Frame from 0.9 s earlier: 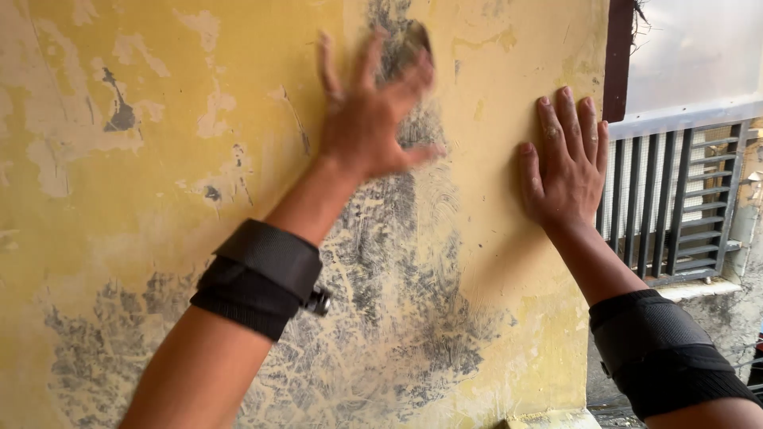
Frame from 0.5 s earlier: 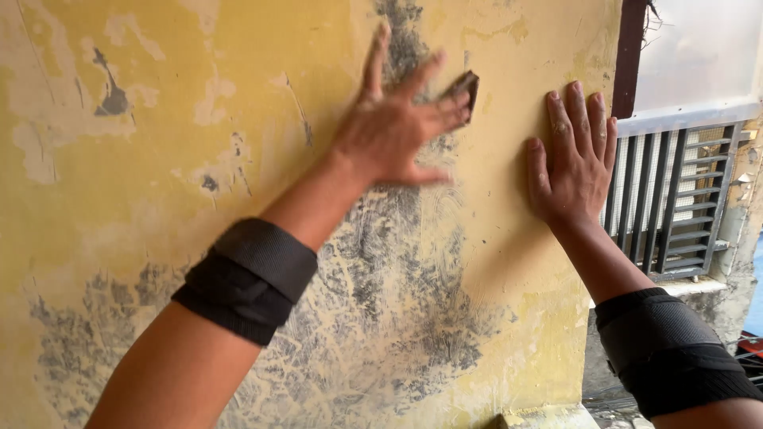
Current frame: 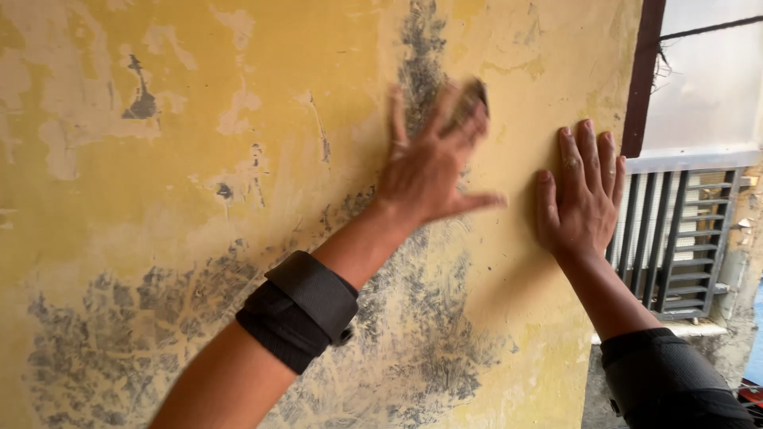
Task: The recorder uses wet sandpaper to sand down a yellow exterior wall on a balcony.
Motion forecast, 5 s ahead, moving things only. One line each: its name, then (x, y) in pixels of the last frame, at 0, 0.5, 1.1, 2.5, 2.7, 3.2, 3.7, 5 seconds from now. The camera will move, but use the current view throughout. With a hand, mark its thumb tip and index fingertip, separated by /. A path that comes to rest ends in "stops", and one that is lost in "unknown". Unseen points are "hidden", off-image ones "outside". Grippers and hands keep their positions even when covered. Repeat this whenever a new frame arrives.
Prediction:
small dark folded sandpaper: (475, 99) (444, 54) (474, 78) (468, 89) (484, 139) (465, 145) (481, 130) (469, 122)
left hand: (497, 184)/(471, 106) (491, 168)/(465, 88) (514, 156)/(475, 78) (496, 191)/(474, 111) (485, 220)/(472, 133) (470, 221)/(453, 142) (480, 211)/(468, 123) (508, 217)/(485, 135)

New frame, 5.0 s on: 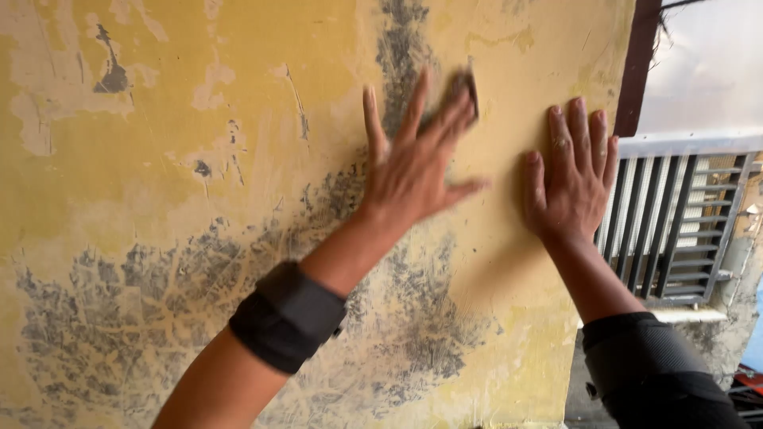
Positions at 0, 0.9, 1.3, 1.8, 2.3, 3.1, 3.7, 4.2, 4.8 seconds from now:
small dark folded sandpaper: (463, 91) (466, 77) (466, 70) (448, 37) (471, 86) (467, 76) (471, 74) (462, 128) (461, 84)
left hand: (498, 193)/(479, 105) (520, 179)/(469, 88) (523, 161)/(470, 78) (507, 124)/(452, 39) (482, 178)/(447, 73) (478, 169)/(459, 78) (491, 177)/(476, 96) (451, 208)/(453, 104) (470, 188)/(453, 94)
right hand: (536, 148)/(560, 103) (534, 150)/(555, 106) (534, 149)/(556, 106) (531, 151)/(552, 106) (529, 148)/(550, 104) (533, 154)/(554, 110) (535, 155)/(553, 111) stops

